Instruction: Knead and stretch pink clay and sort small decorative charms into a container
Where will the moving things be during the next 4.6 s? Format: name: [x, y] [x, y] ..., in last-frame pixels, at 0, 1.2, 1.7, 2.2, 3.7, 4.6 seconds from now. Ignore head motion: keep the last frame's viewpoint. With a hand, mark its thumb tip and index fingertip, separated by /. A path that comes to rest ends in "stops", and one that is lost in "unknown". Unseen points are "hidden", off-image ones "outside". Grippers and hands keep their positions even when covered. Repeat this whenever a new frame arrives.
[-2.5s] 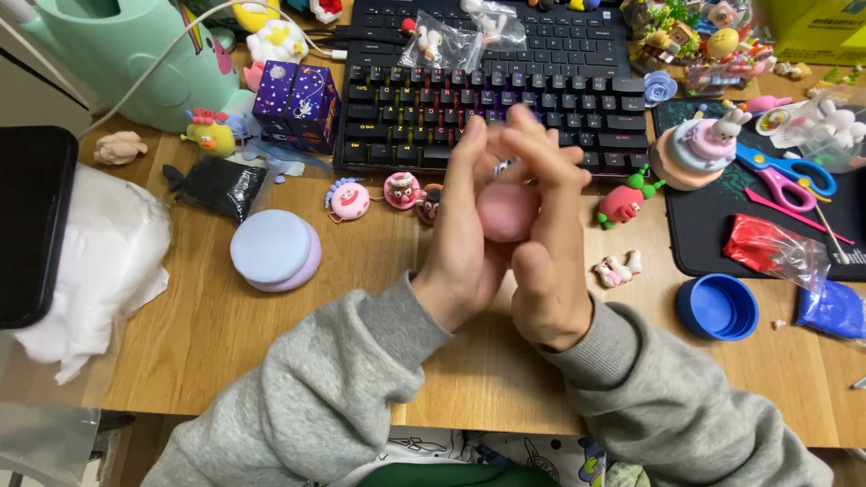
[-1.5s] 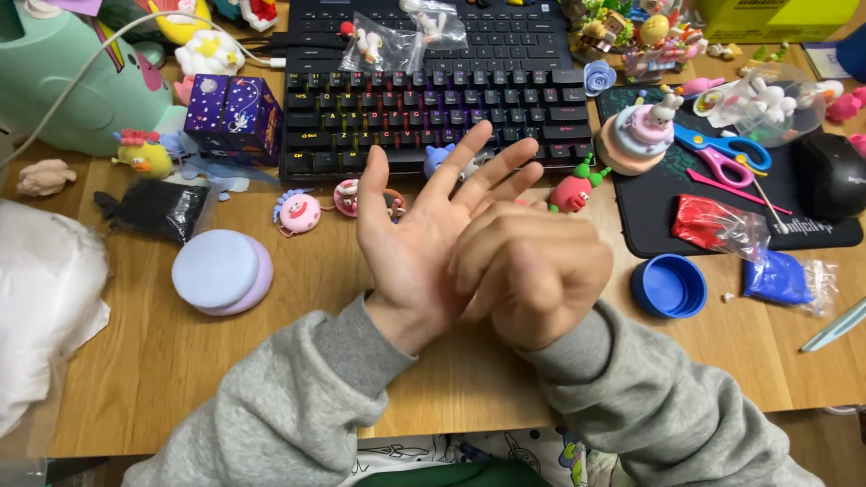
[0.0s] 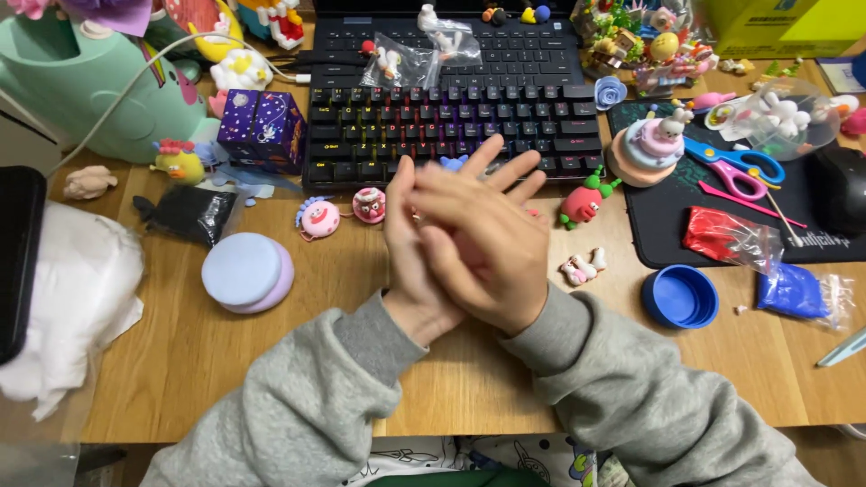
pink clay ball: hidden [475, 260] [516, 231] hidden hidden hidden
left hand: [415, 160]/[510, 135] [428, 163]/[472, 120] [422, 166]/[522, 160] [423, 182]/[484, 142] [377, 169]/[441, 109] [353, 182]/[440, 94]
right hand: [441, 223]/[419, 197] [495, 234]/[459, 186] [554, 188]/[491, 210] [459, 233]/[417, 214] [459, 251]/[464, 207] [432, 356]/[412, 296]

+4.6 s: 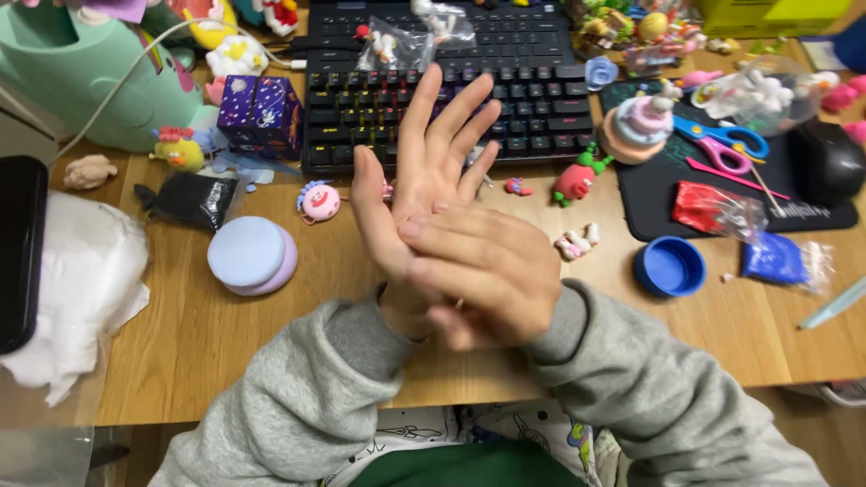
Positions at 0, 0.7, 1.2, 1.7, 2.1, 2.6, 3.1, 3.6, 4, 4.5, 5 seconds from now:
coral clay figurine with purple hat: hidden [459, 239] [459, 239] [459, 239] [459, 239] [458, 233] [459, 232] [290, 168] [234, 173] [231, 102] [253, 95]
left hand: [363, 152]/[442, 70] [340, 289]/[352, 171] [388, 207]/[383, 125] [442, 217]/[421, 157] [463, 242]/[439, 210] [465, 243]/[429, 228] [463, 246]/[436, 228] [298, 189]/[270, 161] [240, 187]/[221, 168] [238, 119]/[214, 106] [293, 158]/[258, 92]
right hand: [441, 315]/[421, 261] [486, 339]/[498, 240] [471, 419]/[483, 287] [429, 443]/[428, 306] [479, 424]/[476, 297] [490, 360]/[491, 310] [493, 338]/[496, 326] [426, 250]/[426, 249] [432, 257]/[430, 253] [430, 258]/[432, 255] [423, 268]/[421, 247]

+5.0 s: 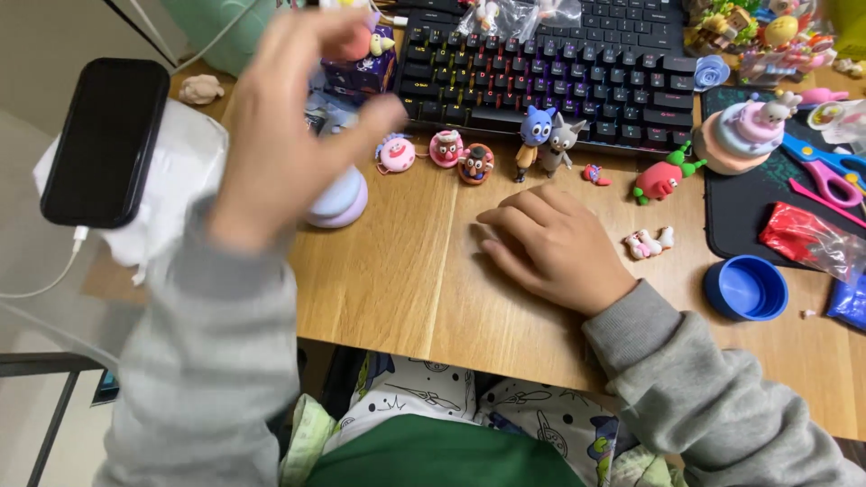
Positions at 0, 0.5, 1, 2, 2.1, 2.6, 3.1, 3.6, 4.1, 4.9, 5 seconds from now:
pink clay ball: hidden hidden hidden hidden hidden [586, 301] [556, 291] [567, 299] [578, 308] hidden hidden
left hand: [387, 103]/[371, 31] [524, 182]/[560, 167] [431, 296]/[497, 203] [396, 363]/[456, 289] [414, 373]/[456, 290] [484, 284]/[512, 195] [512, 196]/[541, 136] [490, 182]/[516, 135] [490, 191]/[503, 181] [477, 160]/[490, 141] [460, 146]/[470, 125]
right hand: [481, 241]/[482, 220] [487, 280]/[478, 215] [475, 308]/[467, 239] [509, 309]/[516, 294] [488, 277]/[511, 279] [478, 357]/[485, 290] [441, 353]/[449, 275] [463, 280]/[478, 219] [543, 330]/[566, 278] [428, 377]/[441, 261] [402, 365]/[411, 245]

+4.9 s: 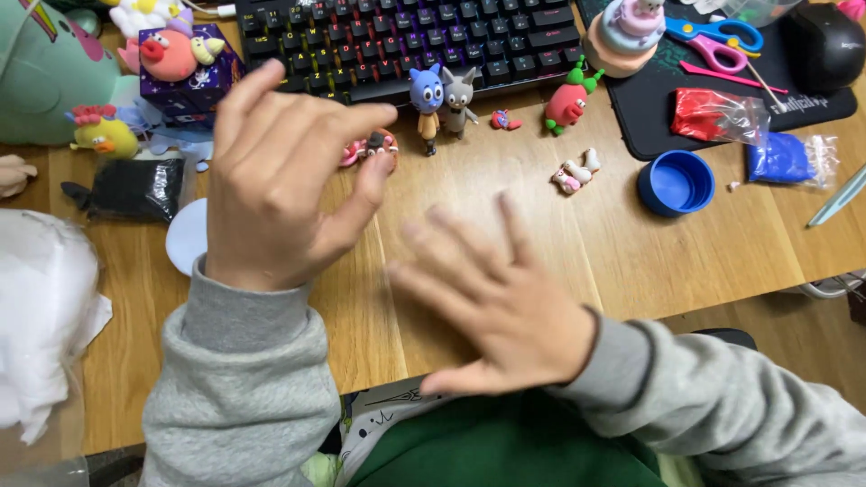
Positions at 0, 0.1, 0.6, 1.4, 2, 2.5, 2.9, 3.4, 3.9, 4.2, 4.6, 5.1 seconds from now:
left hand: [382, 143]/[388, 115] [355, 135]/[357, 103] [344, 123]/[347, 96] [370, 135]/[374, 120] [372, 135]/[376, 128] [374, 136]/[378, 133] [371, 137]/[375, 132] [368, 137]/[375, 134] [353, 130]/[360, 120] [346, 127]/[355, 113] [333, 121]/[337, 104] [320, 115]/[326, 96]
right hand: [420, 396]/[386, 267] [388, 394]/[347, 262] [392, 357]/[354, 218] [479, 290]/[492, 269] [469, 237]/[461, 228] [464, 240]/[449, 230] [449, 244]/[420, 194] [384, 335]/[354, 257] [395, 297]/[354, 176] [410, 370]/[346, 256] [405, 389]/[328, 280] [386, 343]/[326, 208]

